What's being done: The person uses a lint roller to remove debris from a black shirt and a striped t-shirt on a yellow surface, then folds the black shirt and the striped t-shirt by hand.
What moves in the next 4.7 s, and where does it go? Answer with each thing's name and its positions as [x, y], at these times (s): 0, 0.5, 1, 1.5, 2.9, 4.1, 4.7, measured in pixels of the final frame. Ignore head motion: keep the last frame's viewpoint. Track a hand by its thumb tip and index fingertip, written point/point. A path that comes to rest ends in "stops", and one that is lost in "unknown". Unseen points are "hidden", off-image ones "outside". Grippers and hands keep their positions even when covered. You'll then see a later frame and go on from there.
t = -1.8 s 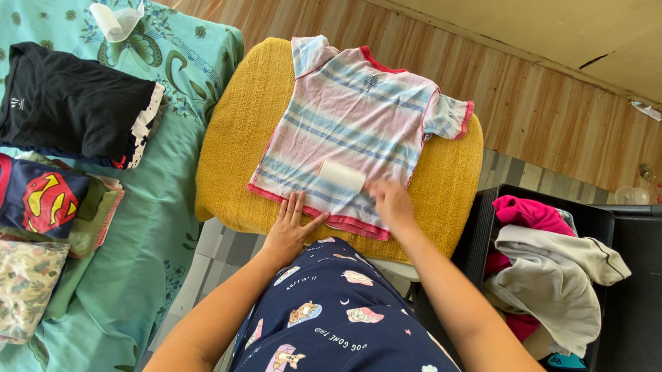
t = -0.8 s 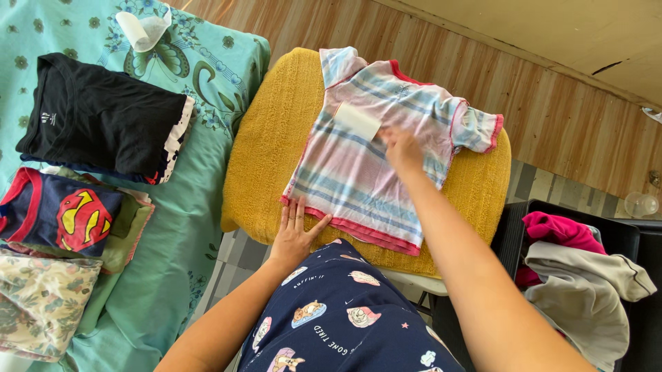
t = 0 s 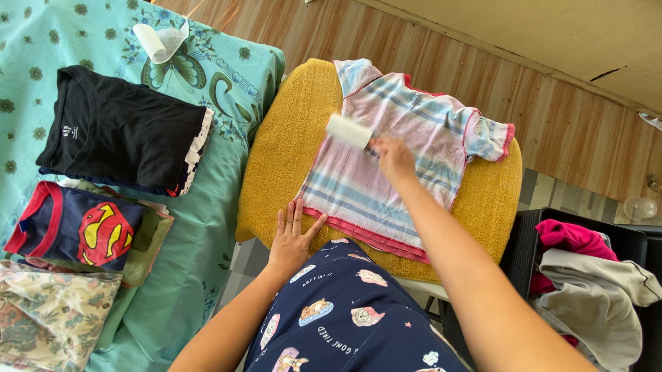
white lint roller with pink handle: [356, 134] [446, 169] [425, 240] [430, 239] [445, 144] [370, 168] [476, 123]
red, blue and white striped t-shirt: [391, 161] [380, 169] [366, 180] [371, 201] stops
left hand: [323, 245]/[325, 212] [306, 201]/[297, 186] [285, 196]/[277, 196] [353, 268]/[358, 242] [357, 262]/[318, 216] [326, 227]/[307, 186] [341, 169]/[326, 132]
right hand: [380, 146]/[375, 145] [432, 191]/[440, 194] [411, 271]/[413, 265] [437, 271]/[439, 259] [463, 171]/[459, 162] [392, 195]/[389, 186] [465, 156]/[478, 148]

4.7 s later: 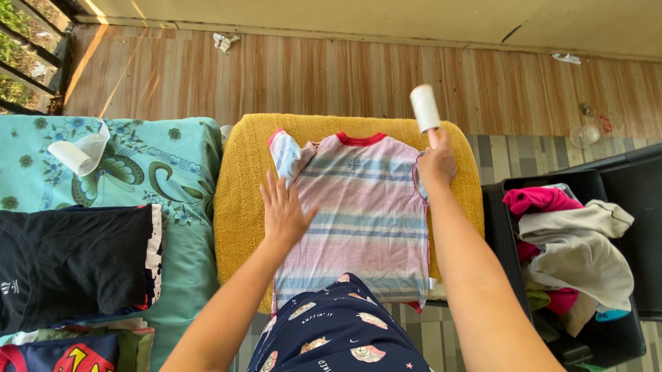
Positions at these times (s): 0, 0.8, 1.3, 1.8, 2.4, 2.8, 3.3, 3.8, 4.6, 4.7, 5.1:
white lint roller with pink handle: [427, 115] [554, 88] [489, 149] [438, 204] [387, 236] [407, 140] [373, 221] [403, 106] [354, 108] [355, 104] [311, 219]
red, blue and white striped t-shirt: [355, 215] [361, 173] [342, 151] [337, 180] stops
left hand: [316, 206]/[289, 175] [275, 76]/[278, 83] [259, 205]/[256, 203] [263, 266]/[264, 264] [385, 284]/[385, 255] [376, 289]/[385, 259] [381, 283]/[378, 249] [374, 289]/[369, 251] [339, 270]/[343, 242] [344, 278]/[340, 242] [322, 286]/[306, 253]
right hand: [428, 149]/[437, 137] [504, 125]/[503, 115] [454, 189]/[456, 182] [435, 237]/[436, 233] [421, 245]/[408, 239] [432, 158]/[425, 153] [406, 225]/[395, 223] [420, 132]/[411, 125] [377, 127]/[368, 120] [376, 127]/[366, 120] [340, 217]/[331, 217]

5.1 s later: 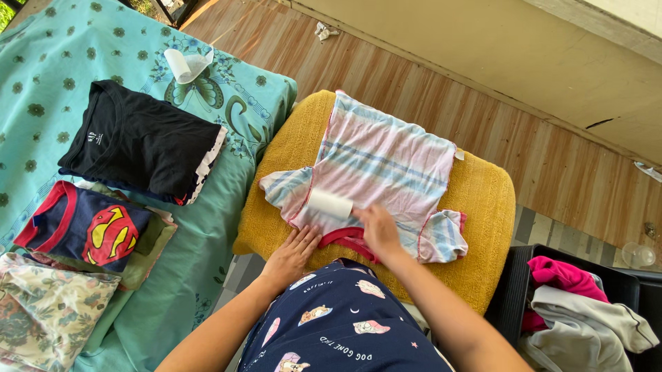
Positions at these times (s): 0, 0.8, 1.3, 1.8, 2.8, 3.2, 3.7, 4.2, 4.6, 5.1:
white lint roller with pink handle: [336, 206] [307, 215] [313, 167] [345, 187] [500, 243] [468, 233] [455, 302] [406, 278] [453, 213] [379, 273]
red, blue and white striped t-shirt: [376, 181] [376, 181] [376, 181] [376, 181] [376, 181] [372, 197] [364, 234] [373, 229] stops
left hand: [320, 268]/[319, 232] [312, 269]/[314, 230] [314, 270]/[313, 230] [357, 214]/[312, 160] [357, 274]/[358, 232] [303, 218]/[276, 188] [273, 270]/[266, 239] [372, 316]/[394, 301] [376, 324]/[397, 310] [352, 283]/[336, 238]
right hand: [363, 215]/[355, 212] [340, 214]/[330, 212] [339, 172]/[332, 168] [369, 208]/[367, 199] [486, 269]/[494, 264] [443, 255]/[450, 254] [432, 332]/[439, 327] [434, 304]/[429, 293] [474, 239]/[466, 229] [417, 280]/[407, 271]

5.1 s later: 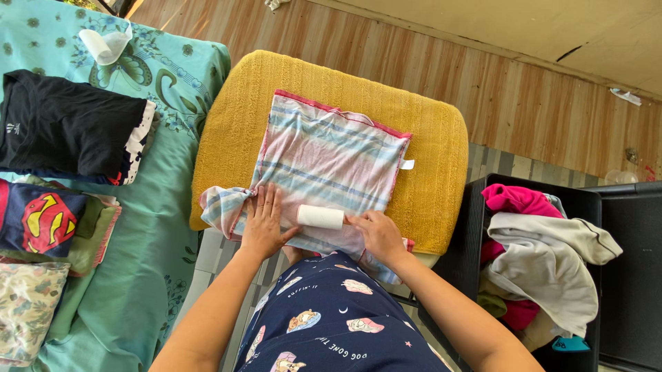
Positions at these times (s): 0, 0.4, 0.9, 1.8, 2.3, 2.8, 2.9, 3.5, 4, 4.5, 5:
white lint roller with pink handle: [327, 217] [355, 119] [265, 178] [375, 140] [375, 130] outside [500, 16] [399, 167] [372, 207] [297, 198] [394, 64]
red, blue and white striped t-shirt: [326, 174] [326, 174] [326, 174] [310, 183] [301, 181] [315, 27] [314, 20] [318, 136] [318, 145] stops
left hand: [303, 231]/[280, 190] [297, 235]/[260, 187] [265, 210]/[233, 175] [279, 123]/[265, 114] [259, 99]/[261, 94] outside outside [243, 211]/[247, 203] [247, 219]/[252, 214] [294, 250]/[291, 214] [283, 236]/[285, 210]
right hand: [364, 217]/[355, 212] [383, 135]/[375, 132] [305, 184]/[299, 180] [378, 174]/[382, 169] [369, 161]/[377, 153] [459, 54]/[479, 30] [440, 85]/[454, 63] [400, 199]/[399, 193] [391, 230]/[391, 224] [333, 208]/[328, 202] [397, 104]/[397, 91]

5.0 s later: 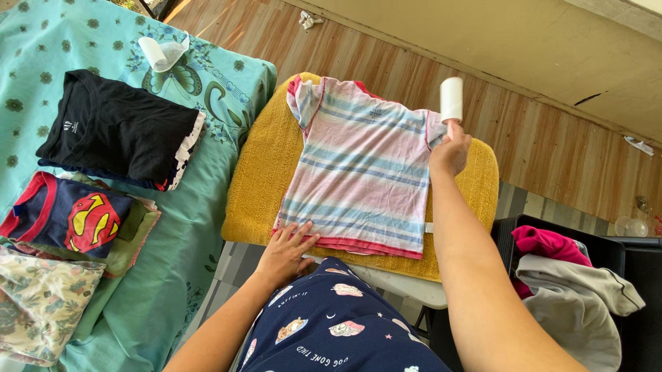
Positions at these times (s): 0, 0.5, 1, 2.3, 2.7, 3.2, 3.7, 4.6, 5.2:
white lint roller with pink handle: [451, 105] [332, 144] [382, 125] [465, 211] stops
red, blue and white striped t-shirt: [360, 169] [360, 169] [360, 169] [389, 172] [366, 163] [361, 172] [409, 197] [362, 149] [356, 150]
left hand: [313, 260]/[317, 233] [305, 245]/[318, 224] [328, 242]/[334, 228] [374, 256]/[377, 247] [381, 190]/[384, 181] [316, 135]/[319, 119] [345, 212]/[359, 192] [260, 68]/[262, 66] [280, 187]/[274, 184]
right hand: [442, 141]/[443, 128] [360, 162]/[351, 159] [397, 168]/[393, 158] [385, 170]/[381, 154] [360, 159]/[355, 138] [428, 158]/[429, 139] [465, 149]/[464, 128] [501, 139]/[524, 133] [415, 218]/[419, 215]

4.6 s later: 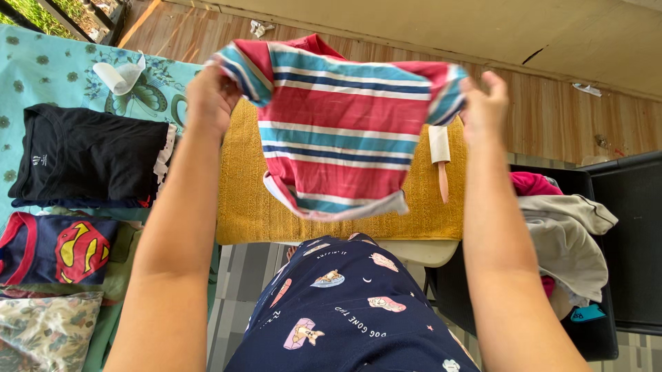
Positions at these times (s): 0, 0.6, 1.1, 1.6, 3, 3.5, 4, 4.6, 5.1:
white lint roller with pink handle: [441, 153] [441, 153] [441, 153] [441, 153] [441, 153] [474, 159] [444, 210] [474, 123] [417, 164]
red, blue and white striped t-shirt: [339, 126] [333, 128] [334, 138] [329, 139] [332, 144] [341, 154] stops
left hand: [221, 67]/[223, 66] [269, 180]/[262, 179] [273, 218]/[273, 205] [225, 183]/[224, 176] [251, 209]/[260, 203] [314, 245]/[310, 220] [406, 273]/[414, 240] [403, 272]/[409, 238] [385, 265]/[383, 231]
right hand: [467, 85]/[486, 74] [406, 181]/[409, 177] [398, 219]/[402, 203] [448, 190]/[450, 184] [404, 225]/[396, 221] [450, 201]/[460, 194] [446, 225]/[436, 212] [464, 149]/[460, 143] [424, 171]/[416, 170]

